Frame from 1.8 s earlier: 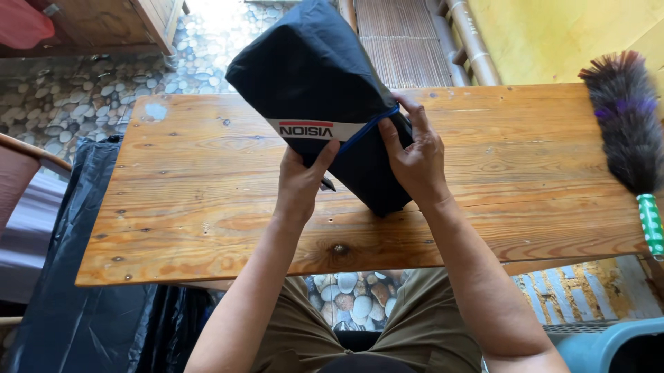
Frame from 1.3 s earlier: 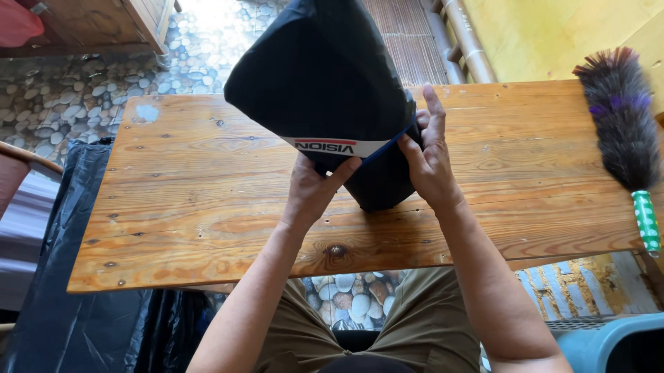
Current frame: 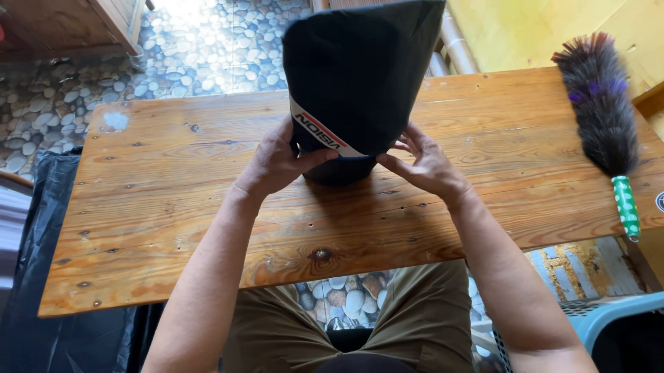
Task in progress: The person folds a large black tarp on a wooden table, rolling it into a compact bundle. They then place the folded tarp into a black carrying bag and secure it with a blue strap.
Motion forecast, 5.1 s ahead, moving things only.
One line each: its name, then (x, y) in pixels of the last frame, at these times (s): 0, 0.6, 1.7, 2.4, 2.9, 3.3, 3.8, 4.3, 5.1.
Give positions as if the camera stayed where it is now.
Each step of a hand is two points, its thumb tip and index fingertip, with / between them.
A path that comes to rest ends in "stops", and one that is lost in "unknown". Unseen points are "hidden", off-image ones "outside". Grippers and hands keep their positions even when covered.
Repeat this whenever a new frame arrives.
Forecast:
black carrying bag with blue trim: (358, 81) (351, 80) (326, 134) (322, 141) (320, 138) (303, 99) (332, 93) (344, 118) (333, 124)
rolled black tarp: (340, 172) (333, 168) hidden hidden hidden hidden hidden (403, 97) (396, 104)
left hand: (339, 155)/(321, 132) (336, 145)/(319, 118) (313, 164)/(294, 123) (310, 171)/(293, 152) (310, 164)/(293, 151) (296, 117)/(290, 123) (287, 118)/(292, 110) (308, 111)/(305, 113) (290, 109)/(287, 110)
right hand: (377, 157)/(382, 118) (366, 149)/(368, 120) (343, 167)/(348, 142) (336, 169)/(343, 156) (337, 161)/(347, 151) (344, 122)/(360, 103) (364, 114)/(382, 94) (372, 123)/(382, 101) (363, 131)/(373, 106)

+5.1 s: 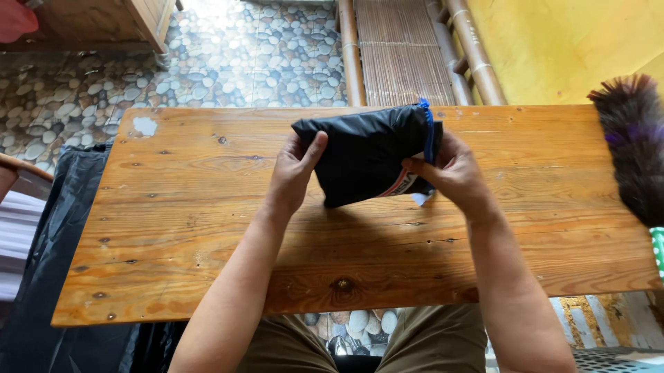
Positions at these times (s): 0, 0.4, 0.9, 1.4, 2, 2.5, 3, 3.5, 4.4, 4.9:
black carrying bag with blue trim: (368, 153) (427, 193) (423, 207) (421, 207) (425, 210) (425, 210) (424, 210) (422, 210) (425, 213) (429, 216)
rolled black tarp: (437, 140) (459, 166) (442, 171) (439, 175) (428, 180) (442, 182) (440, 179) hidden hidden hidden
left hand: (326, 135)/(321, 134) (400, 198)/(392, 152) (420, 202)/(412, 177) (416, 199)/(404, 185) (427, 207)/(420, 187) (427, 201)/(411, 197) (425, 200)/(409, 198) (425, 198)/(409, 196) (424, 199)/(415, 190) (438, 200)/(436, 186)
right hand: (399, 164)/(411, 138) (459, 190)/(439, 155) (443, 198)/(439, 154) (444, 202)/(441, 166) (436, 209)/(439, 194) (443, 205)/(450, 164) (448, 202)/(457, 188) (451, 195)/(455, 156) (446, 194)/(446, 183) (448, 193)/(446, 184)

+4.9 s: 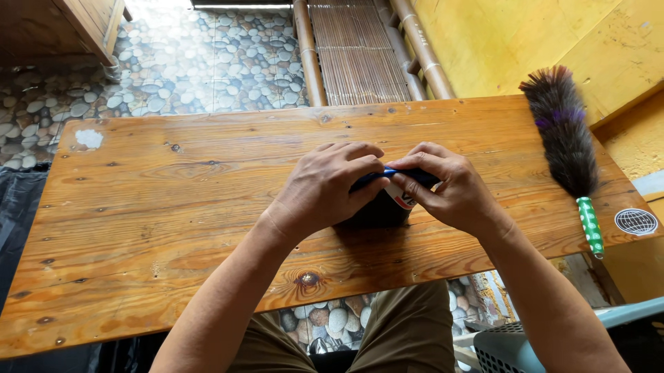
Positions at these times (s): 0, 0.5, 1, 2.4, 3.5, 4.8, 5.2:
black carrying bag with blue trim: (378, 201) (382, 200) (383, 202) (377, 201) (365, 200) stops
left hand: (384, 185)/(381, 172) (384, 184)/(373, 178) (384, 186)/(372, 180) (384, 186)/(378, 163) (371, 176)/(361, 166) (361, 180)/(351, 162) (359, 180)/(354, 173)
right hand: (393, 178)/(391, 169) (406, 186)/(423, 161) (416, 182)/(418, 176) (400, 181)/(398, 175) (388, 179)/(389, 174) (372, 181)/(370, 172) (370, 181)/(372, 172)

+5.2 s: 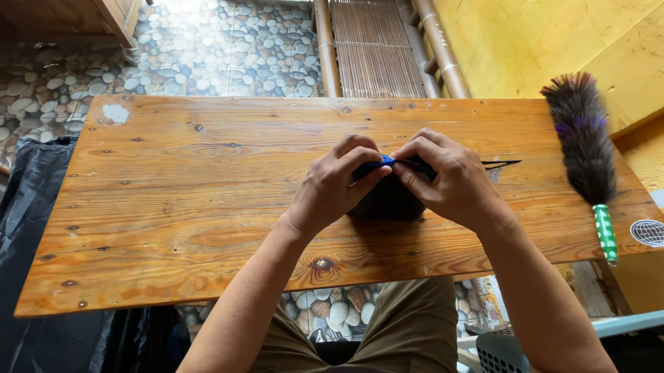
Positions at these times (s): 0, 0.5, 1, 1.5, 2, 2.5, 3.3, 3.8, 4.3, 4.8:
left hand: (384, 169)/(380, 161) (386, 169)/(381, 162) (376, 171)/(371, 153) (368, 173)/(351, 141) (366, 169)/(366, 151) (368, 156)/(363, 154) (366, 165)/(363, 144) (371, 178)/(365, 162) (373, 173)/(367, 170) (371, 175)/(366, 154)
right hand: (394, 170)/(396, 161) (392, 170)/(392, 162) (391, 170)/(387, 156) (389, 169)/(386, 160) stops

